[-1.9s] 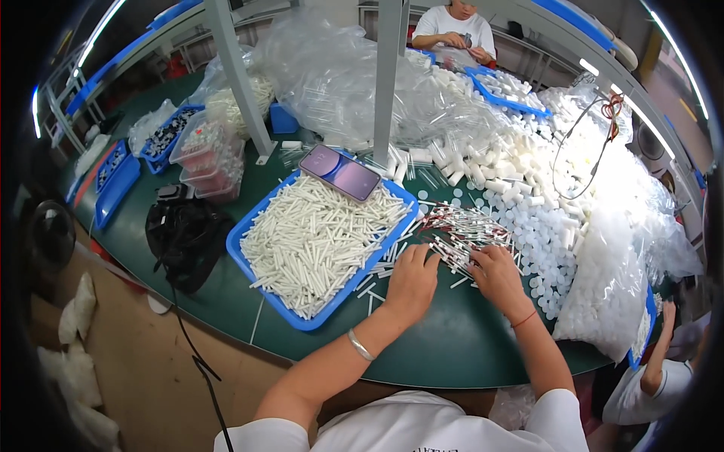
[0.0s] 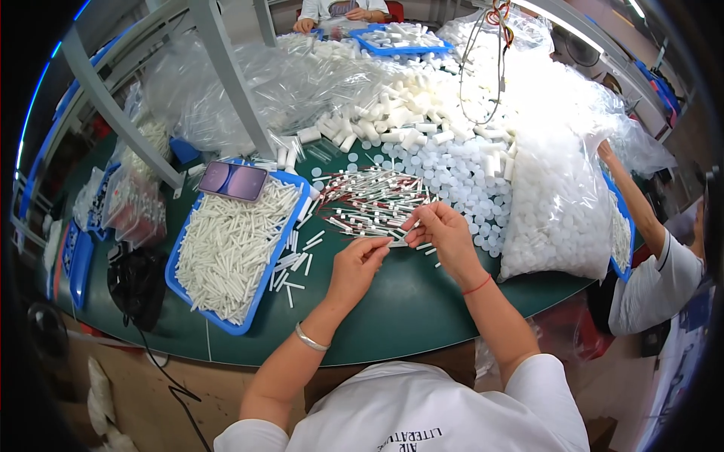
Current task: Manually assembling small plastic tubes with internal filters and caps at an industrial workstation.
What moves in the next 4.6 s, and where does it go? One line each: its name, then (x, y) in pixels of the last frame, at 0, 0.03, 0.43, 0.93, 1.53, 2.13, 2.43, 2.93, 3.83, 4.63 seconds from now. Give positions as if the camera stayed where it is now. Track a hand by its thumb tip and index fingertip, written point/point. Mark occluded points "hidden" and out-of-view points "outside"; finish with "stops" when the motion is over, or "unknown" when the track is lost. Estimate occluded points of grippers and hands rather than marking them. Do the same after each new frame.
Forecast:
thin red stick with white tip: (412, 229) (412, 229) (410, 228) (393, 237) hidden hidden hidden hidden hidden hidden
thin white tube: (396, 244) (396, 244) (396, 245) (390, 241) (458, 199) (449, 200) (412, 220) (414, 223) (411, 231) (460, 210)
round translucent cap: hidden hidden hidden hidden hidden (429, 204) (390, 216) (393, 222) (406, 234) (440, 212)
left hand: (388, 250)/(388, 239) (388, 250)/(388, 237) (389, 251)/(392, 246) (385, 246)/(386, 242) (433, 215)/(433, 206) (427, 211)/(429, 202) (382, 217)/(390, 208) (387, 222)/(391, 213) (405, 235)/(404, 228) (344, 150)/(342, 141)
right hand: (423, 207)/(417, 216) (421, 209)/(415, 217) (423, 208)/(416, 215) (400, 233)/(395, 235) (474, 189)/(469, 191) (454, 204)/(449, 200) (421, 223)/(419, 221) (421, 226)/(422, 222) (414, 233)/(416, 232) (447, 204)/(444, 209)

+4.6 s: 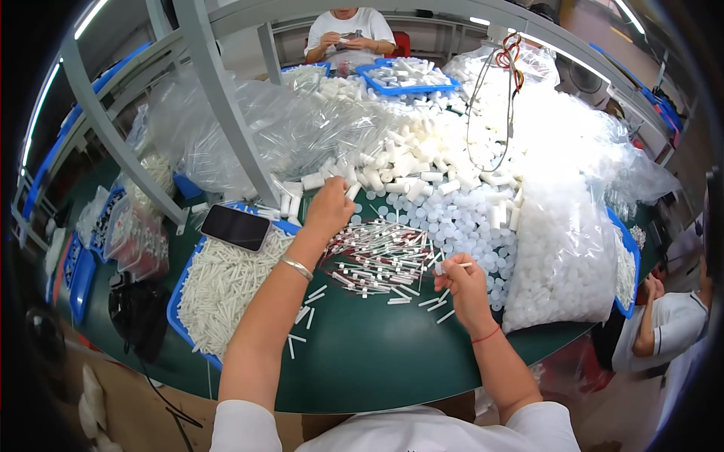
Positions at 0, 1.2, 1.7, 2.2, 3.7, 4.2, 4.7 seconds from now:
round translucent cap: (440, 268) (399, 288) hidden hidden hidden hidden hidden
white cylindrical filter tube: (352, 192) (387, 295) (382, 301) (398, 288) (425, 363) (419, 377) (458, 404)
left hand: (344, 199)/(342, 190) (388, 288)/(389, 284) (384, 302)/(371, 270) (382, 299)/(384, 289) (420, 351)/(414, 376) (423, 350)/(425, 377) (463, 373)/(472, 403)
right hand: (447, 260)/(444, 264) (405, 291)/(407, 283) (399, 314)/(390, 289) (404, 294)/(401, 278) (420, 371)/(399, 348) (433, 361)/(411, 344) (450, 418)/(474, 388)

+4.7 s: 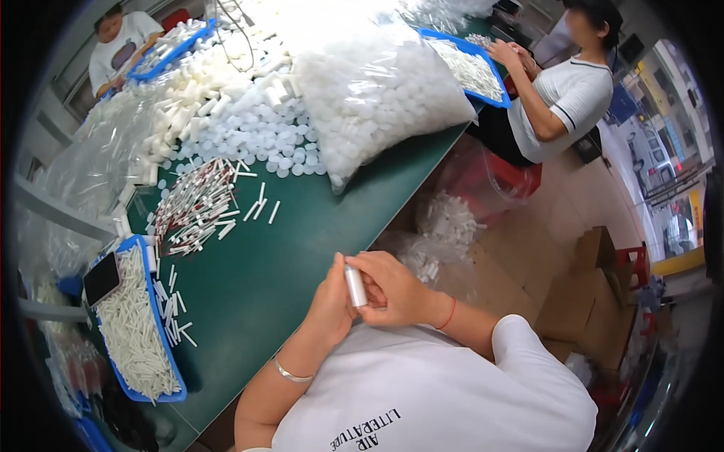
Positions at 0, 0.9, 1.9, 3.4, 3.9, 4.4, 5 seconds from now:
thin white tube: hidden hidden (222, 235) (286, 201) (301, 182) (265, 207) (269, 216)
round translucent cap: hidden hidden hidden hidden (275, 176) (254, 210) (246, 222)
left hand: (335, 253)/(372, 275) (241, 237)/(236, 234) (222, 240)/(219, 230) (270, 197)/(263, 187) (280, 177)/(272, 167) (247, 215)/(252, 200) (237, 228)/(244, 210)
right hand: (363, 304)/(352, 260) (345, 247)/(349, 245) (213, 183)/(210, 180) (292, 183)/(291, 186) (305, 183)/(301, 181) (273, 208)/(268, 207) (278, 215)/(275, 213)

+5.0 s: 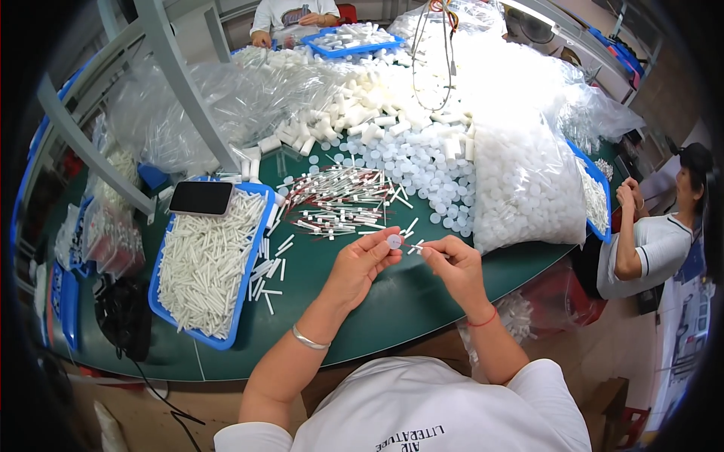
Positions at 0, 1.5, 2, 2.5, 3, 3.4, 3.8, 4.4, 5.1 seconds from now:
thin white tube: (416, 247) (413, 202) hidden hidden hidden hidden hidden hidden hidden
round translucent cap: (394, 241) (399, 203) (405, 207) (405, 201) (368, 233) hidden hidden hidden hidden
white cylindrical filter tube: hidden hidden hidden (396, 207) (358, 239) (357, 248) (370, 235) (359, 259) (364, 262)
left hand: (386, 242)/(395, 230) (282, 167)/(279, 165) (372, 140)/(365, 140) (398, 209)/(393, 204) (358, 236)/(359, 234) (362, 251)/(351, 228) (359, 253)/(356, 236) (372, 256)/(360, 265) (369, 242)/(375, 268)
right hand: (425, 252)/(422, 248) (408, 197)/(409, 200) (407, 197)/(409, 204) (409, 203)/(407, 199) (376, 238)/(373, 231) (372, 256)/(357, 239) (374, 241)/(370, 224) (368, 270)/(358, 241) (366, 265)/(344, 249)

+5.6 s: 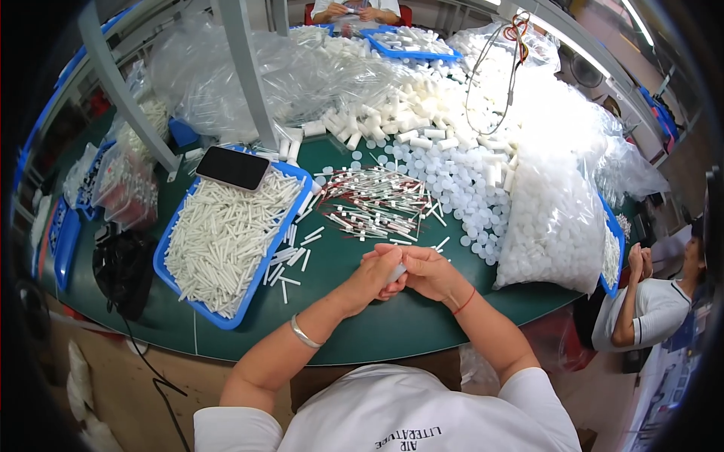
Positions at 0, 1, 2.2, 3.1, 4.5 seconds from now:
white cylindrical filter tube: (396, 273) (483, 368) hidden hidden hidden
thin white tube: hidden hidden hidden (394, 240) (483, 265)
left hand: (397, 247)/(399, 278) (395, 261)/(392, 249) (387, 267)/(389, 264) (392, 246)/(394, 242) (462, 248)/(465, 235)
right hand: (407, 255)/(378, 247) (476, 376)/(488, 357) (379, 210)/(380, 208) (408, 230)/(406, 231) (484, 268)/(478, 261)

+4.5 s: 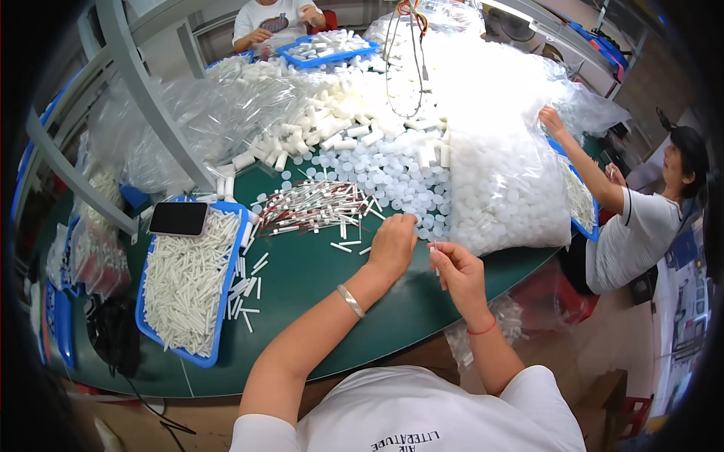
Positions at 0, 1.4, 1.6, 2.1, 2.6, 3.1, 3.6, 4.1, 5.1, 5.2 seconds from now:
thin white tube: (433, 251) (401, 268) (397, 260) (394, 214) (401, 208) hidden hidden hidden hidden hidden
round translucent cap: hidden (388, 268) (384, 261) (376, 214) (391, 219) (378, 233) (371, 234) (365, 220) hidden hidden
white cylindrical filter tube: hidden hidden hidden hidden hidden hidden (300, 144) (348, 227) (353, 271) (354, 273)
left hand: (414, 237)/(413, 224) (384, 265)/(389, 267) (382, 263)/(383, 259) (285, 180)/(289, 171) (284, 164)/(278, 156) (300, 155)/(298, 153) (308, 165)/(301, 156) (355, 231)/(346, 219) (348, 270)/(350, 259) (349, 272)/(349, 257)
right hand: (434, 253)/(428, 248) (399, 268)/(404, 269) (389, 261)/(396, 259) (382, 211)/(382, 213) (394, 206)/(392, 212) (378, 220)/(380, 226) (370, 229)/(371, 233) (371, 226)/(367, 219) (373, 266)/(366, 257) (374, 268)/(363, 257)

